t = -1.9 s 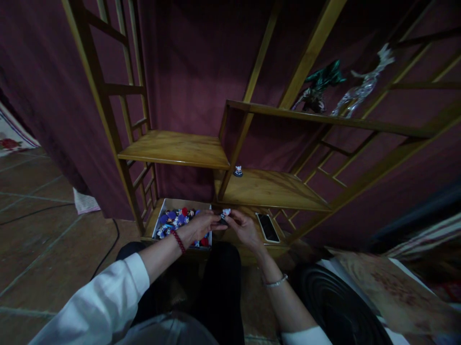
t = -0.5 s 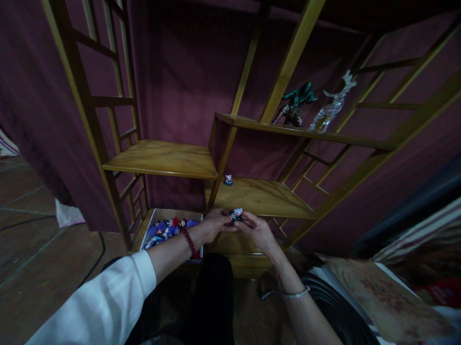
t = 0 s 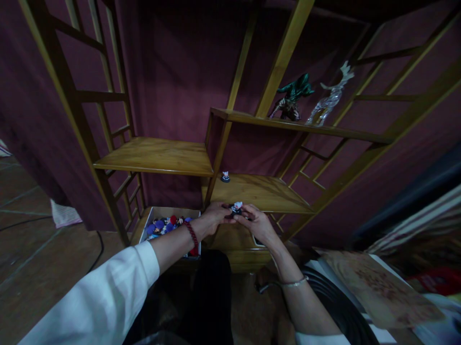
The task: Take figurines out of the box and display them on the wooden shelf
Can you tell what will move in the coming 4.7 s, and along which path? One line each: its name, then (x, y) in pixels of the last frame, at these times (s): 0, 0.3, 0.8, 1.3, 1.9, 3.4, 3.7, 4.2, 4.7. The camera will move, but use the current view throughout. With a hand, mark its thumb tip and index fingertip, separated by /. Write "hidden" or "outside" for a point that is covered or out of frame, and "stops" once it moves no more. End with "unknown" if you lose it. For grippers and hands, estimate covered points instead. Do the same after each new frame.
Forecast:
white cat figurine on dark round base: (236, 208) (238, 206) (243, 200) (245, 196) (245, 189) (242, 179) stops
left hand: (235, 212)/(234, 209) (237, 210)/(235, 208) (239, 208)/(241, 204) (237, 206)/(242, 199) (240, 203)/(243, 193) (247, 195)/(242, 186) stops
right hand: (235, 217)/(234, 208) (237, 214)/(236, 206) (242, 208)/(241, 200) (244, 203)/(244, 195) (244, 195)/(244, 189) (242, 184)/(242, 180) stops

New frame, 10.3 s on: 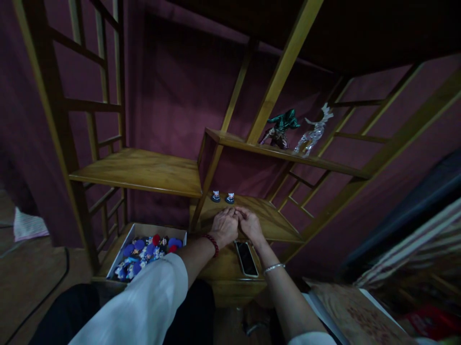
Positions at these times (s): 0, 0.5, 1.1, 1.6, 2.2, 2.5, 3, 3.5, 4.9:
left hand: (235, 224)/(237, 215) (229, 236)/(233, 225) (213, 253)/(221, 239) (196, 268)/(206, 250) (167, 276)/(177, 267) (155, 282)/(167, 268) (147, 283)/(154, 276) (149, 279)/(153, 279) (145, 273)/(152, 272)
right hand: (237, 213)/(233, 209) (231, 222)/(227, 218) (218, 235)/(215, 230) (205, 246)/(202, 236) (178, 258)/(174, 251) (168, 261)/(161, 257) (159, 269)/(154, 265) (158, 275)/(151, 272) (157, 275)/(153, 271)

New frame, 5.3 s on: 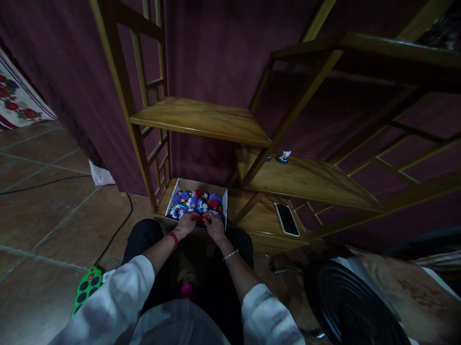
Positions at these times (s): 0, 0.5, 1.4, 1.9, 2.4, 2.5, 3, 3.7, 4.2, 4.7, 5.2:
right hand: (206, 220)/(202, 217) (206, 220)/(202, 217) (204, 223)/(200, 219) (204, 223)/(200, 219) (204, 222)/(200, 218) (204, 221)/(200, 218) (209, 217)/(207, 214) (208, 214)/(204, 210) (199, 209)/(194, 207) (200, 210)/(192, 204) (199, 208)/(191, 204)

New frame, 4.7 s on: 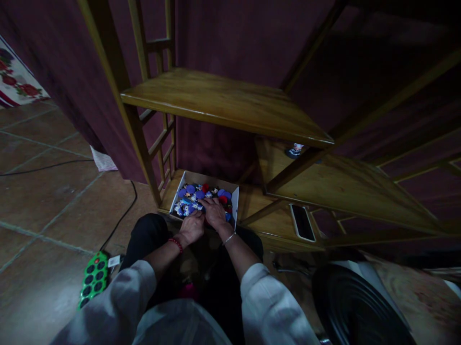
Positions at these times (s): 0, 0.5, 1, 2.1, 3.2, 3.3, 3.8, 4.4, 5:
small white figurine with blue base: hidden hidden (200, 201) (208, 206) (207, 211) (207, 211) (210, 213) stops
left hand: (201, 223)/(206, 221) (202, 224)/(206, 221) (202, 224)/(207, 220) (201, 222)/(206, 220) (200, 215)/(202, 216) (201, 214)/(202, 216) (208, 216)/(209, 214) stops
right hand: (207, 208)/(198, 200) (206, 206)/(197, 201) (201, 203)/(198, 200) (212, 207)/(208, 205) (213, 214)/(211, 212) (213, 214)/(211, 213) (214, 215)/(213, 213) (212, 216)/(211, 209) (213, 216)/(211, 209)

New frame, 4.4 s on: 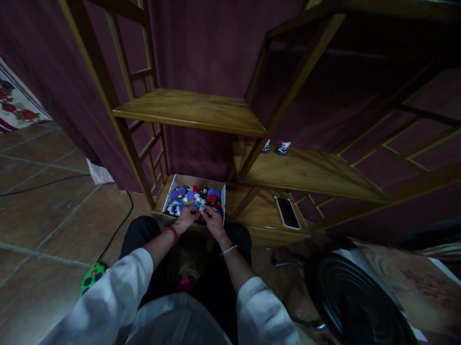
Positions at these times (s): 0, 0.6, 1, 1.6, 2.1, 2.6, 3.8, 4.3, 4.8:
left hand: (200, 214)/(202, 212) (199, 214)/(201, 210) (199, 214)/(200, 212) (199, 214)/(201, 213) (190, 211)/(193, 210) (185, 211)/(187, 205) (185, 210)/(187, 204) (176, 209)/(180, 202) (181, 209)/(183, 207)

